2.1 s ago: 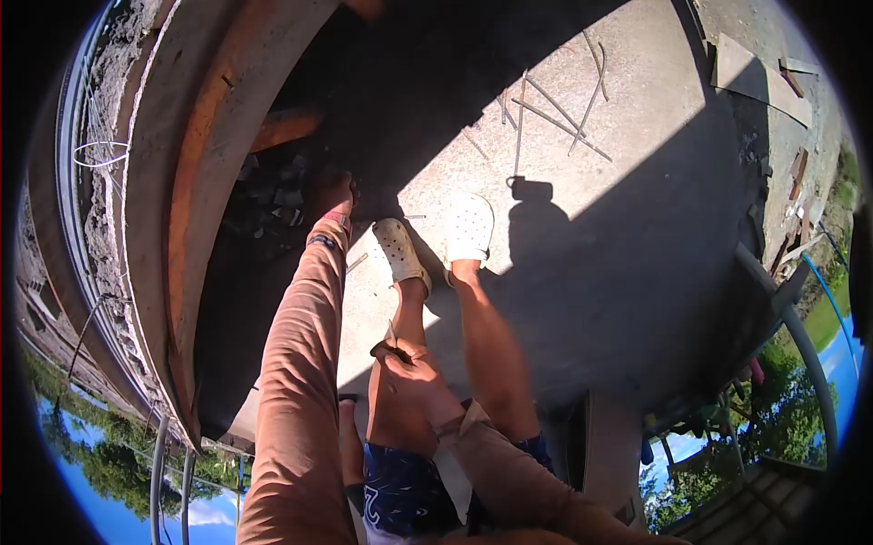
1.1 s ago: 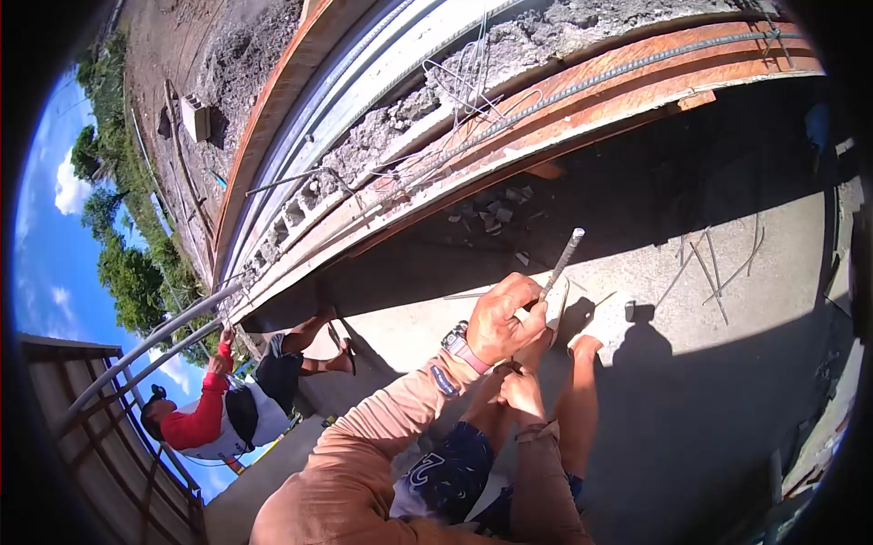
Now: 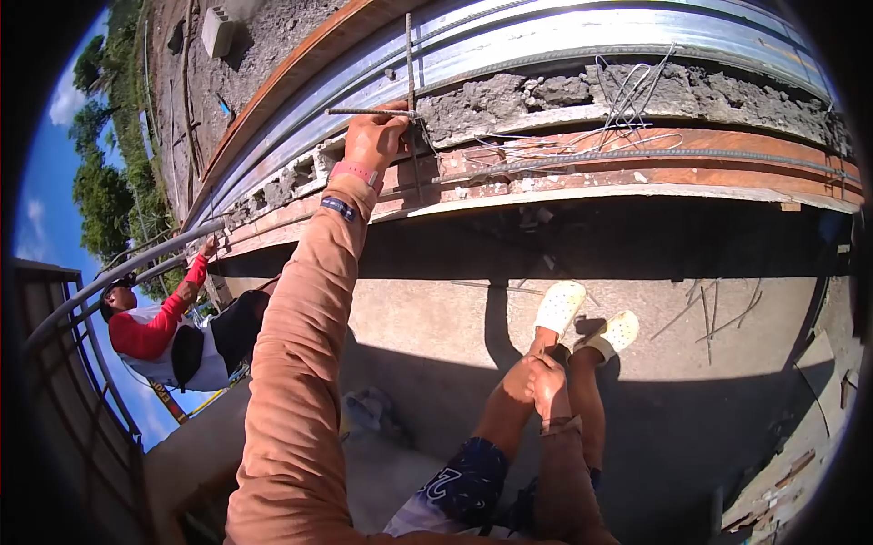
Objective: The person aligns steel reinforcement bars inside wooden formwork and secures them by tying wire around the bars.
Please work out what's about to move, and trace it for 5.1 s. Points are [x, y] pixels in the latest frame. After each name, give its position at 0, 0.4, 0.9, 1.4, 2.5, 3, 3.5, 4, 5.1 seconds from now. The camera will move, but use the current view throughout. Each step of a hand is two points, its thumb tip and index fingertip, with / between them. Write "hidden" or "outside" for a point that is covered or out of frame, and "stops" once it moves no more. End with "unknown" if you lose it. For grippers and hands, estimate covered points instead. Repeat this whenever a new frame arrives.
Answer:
short rebar piece: [411, 102] [412, 107] [412, 89] [418, 155] [418, 141] hidden hidden hidden hidden
long steel rebar: [546, 59] [546, 59] [546, 59] [546, 59] [534, 60] [498, 63] [495, 77] [532, 77] [541, 78]
left hand: [406, 118]/[407, 107] [395, 110]/[400, 94] [404, 125]/[398, 112] [360, 203]/[358, 195] [398, 109]/[402, 97] [387, 104]/[400, 89] [387, 124]/[395, 105] [423, 123]/[399, 104] [432, 129]/[401, 106]
right hand: [530, 358]/[527, 362] [535, 358]/[532, 361] [534, 357]/[532, 361] [531, 356]/[528, 361] [535, 356]/[532, 360] [536, 354]/[532, 360] [537, 354]/[535, 358] [538, 354]/[535, 359] [582, 325]/[581, 323]

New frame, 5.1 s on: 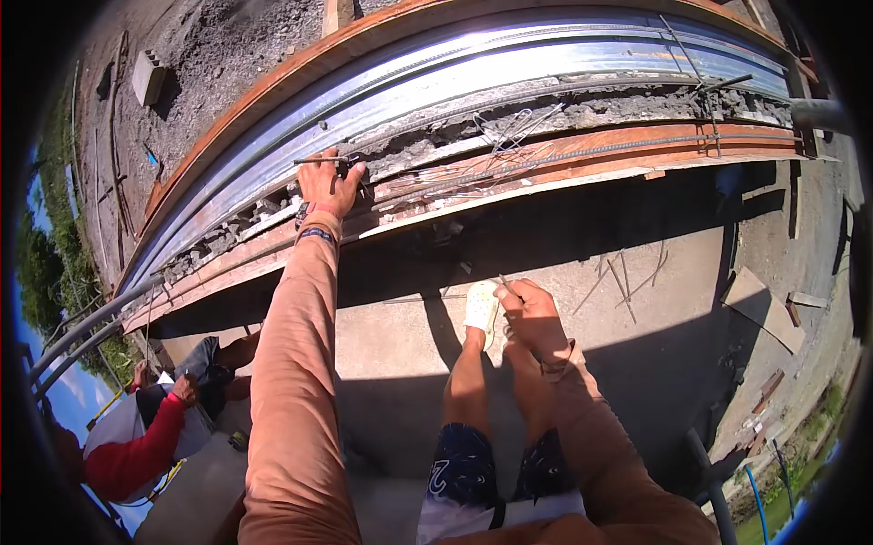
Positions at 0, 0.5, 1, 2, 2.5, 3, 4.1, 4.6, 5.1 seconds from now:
long steel rebar: [443, 117] [398, 134] [406, 132] [450, 110] [429, 120] [429, 120] [363, 150] [359, 146] [361, 143]
thin metal wire-tying tool: [505, 283] [481, 142] [487, 129] [373, 100] [303, 126] [311, 93] hidden hidden hidden
piece of tie wire: hidden hidden hidden [369, 145] [318, 150] [318, 136] [351, 137] [356, 148] [355, 144]
left hand: [361, 168]/[334, 151] [360, 170]/[336, 154] [355, 180]/[336, 150] [324, 157]/[328, 157] [330, 155]/[336, 155] [331, 157]/[334, 161] [325, 161]/[329, 158] [323, 156]/[335, 154] [328, 152]/[345, 150]
right hand: [501, 296]/[500, 297] [478, 159]/[494, 153] [488, 143]/[499, 138] [362, 118]/[362, 127] [302, 136]/[317, 141] [300, 116]/[315, 114] [369, 131]/[377, 128] [373, 144]/[374, 140] [372, 133]/[376, 127]

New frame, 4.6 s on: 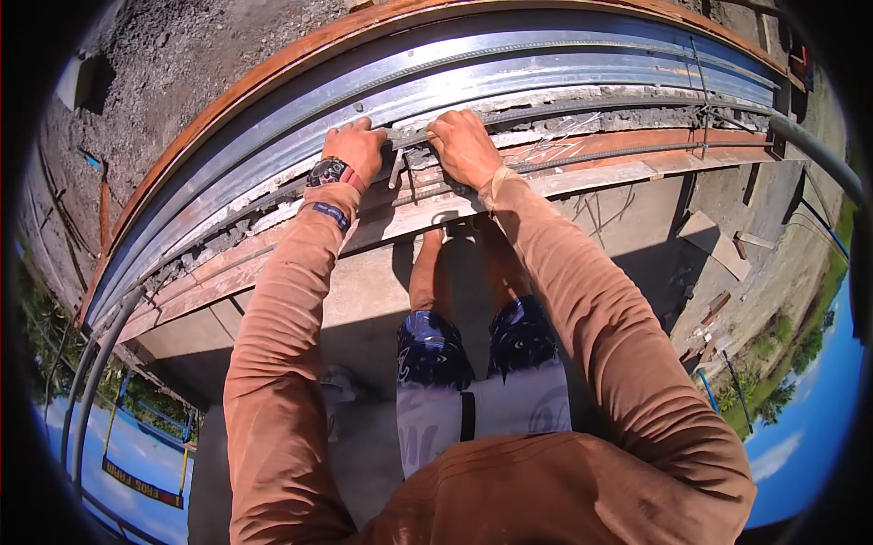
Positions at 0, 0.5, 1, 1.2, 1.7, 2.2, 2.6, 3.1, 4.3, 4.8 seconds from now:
piece of tie wire: [409, 139] [410, 136] [415, 155] [416, 156] [407, 155] [405, 157] [405, 158] [407, 161] [402, 158] [399, 152]
left hand: [369, 146]/[378, 141] [373, 141]/[388, 135] [375, 138]/[382, 137] [376, 138]/[383, 138] [378, 141]/[373, 142] [380, 164]/[379, 153] [381, 165]/[382, 160] [383, 165]/[382, 162] [394, 167]/[400, 172] [411, 166]/[410, 159]
right hand: [433, 138]/[430, 132] [439, 132]/[439, 123] [441, 154]/[448, 156] [439, 159]/[442, 161] [418, 173]/[424, 177] [421, 177]/[420, 176] [422, 178]/[417, 176] [420, 176]/[416, 173] [417, 174]/[413, 180] [414, 174]/[418, 167]

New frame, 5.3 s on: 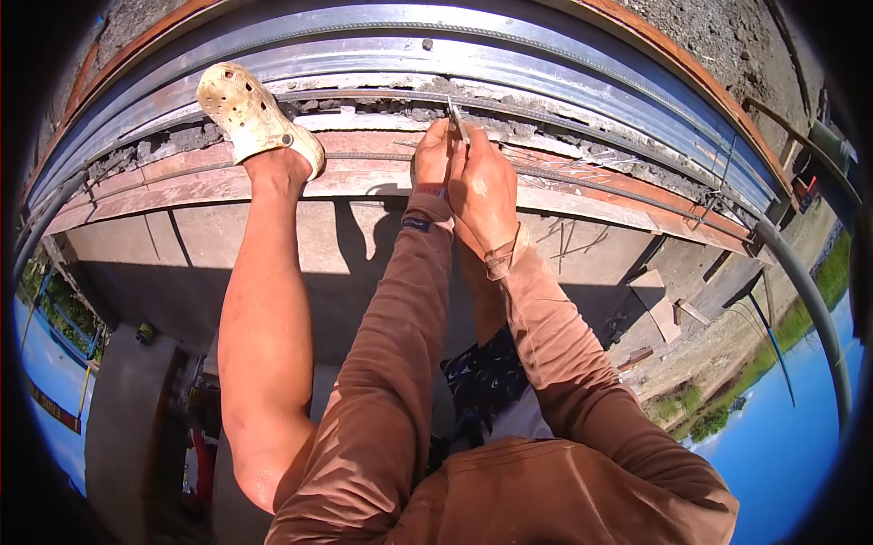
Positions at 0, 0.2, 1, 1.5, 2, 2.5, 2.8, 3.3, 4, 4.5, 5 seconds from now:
thin metal wire-tying tool: hidden hidden hidden [477, 155] hidden hidden hidden hidden [472, 129] hidden hidden
left hand: [454, 131]/[462, 124] [453, 141]/[462, 124] [353, 126]/[386, 104] [424, 110]/[450, 126] [442, 130]/[440, 120] [449, 139]/[442, 128] [449, 139]/[446, 119] [427, 105]/[455, 126] [447, 123]/[449, 131] [445, 122]/[457, 128] [427, 143]/[442, 121]
right hand: [463, 149]/[468, 130] [438, 164]/[452, 133] [395, 128]/[408, 132] [495, 144]/[493, 144] [457, 82]/[455, 73] [390, 113]/[376, 111] [401, 102]/[392, 101] [450, 85]/[448, 82] [489, 129]/[483, 132] [483, 143]/[481, 146] [418, 151]/[429, 144]

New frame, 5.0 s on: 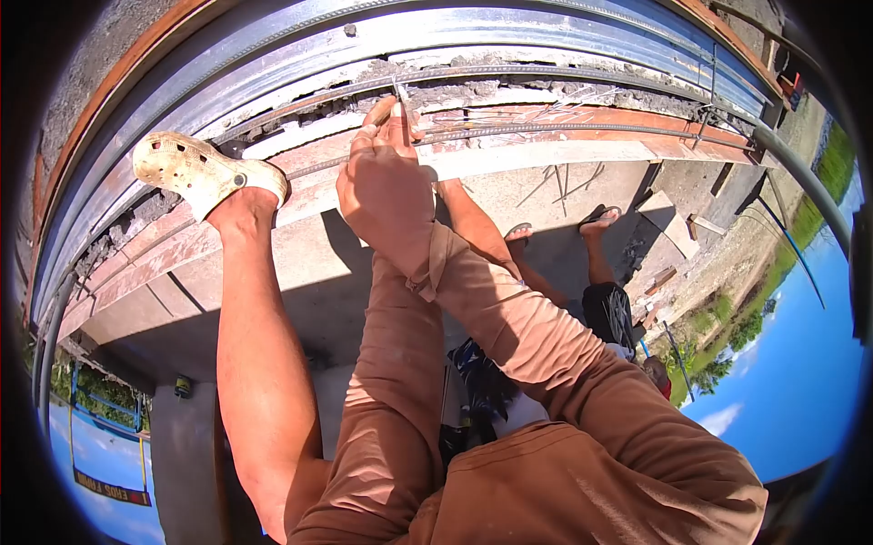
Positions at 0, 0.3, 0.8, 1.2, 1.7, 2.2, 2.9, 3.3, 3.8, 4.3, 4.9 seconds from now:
left hand: [373, 142]/[386, 110] [371, 126]/[392, 105] [367, 98]/[392, 98] [369, 105]/[380, 102] [375, 107]/[377, 104] [380, 104]/[384, 105] [408, 109]/[388, 100] [391, 113]/[393, 97] [393, 130]/[400, 103] [377, 102]/[385, 99] [353, 93]/[361, 95]
right hand: [375, 144]/[385, 133] [357, 160]/[367, 146] [415, 100]/[411, 96] [423, 92]/[418, 95] [437, 81]/[439, 100] [429, 102]/[436, 117] [448, 107]/[456, 126] [395, 120]/[411, 116] [410, 139]/[423, 140] [418, 124]/[419, 95] [483, 139]/[484, 133]

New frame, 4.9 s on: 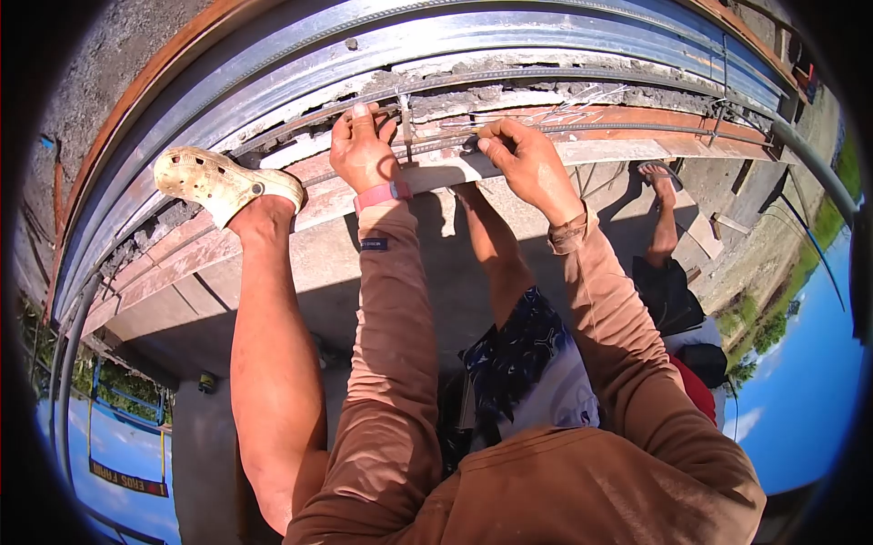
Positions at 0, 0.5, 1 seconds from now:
right hand: [485, 144]/[488, 138] [468, 144]/[471, 141] [475, 132]/[479, 129]

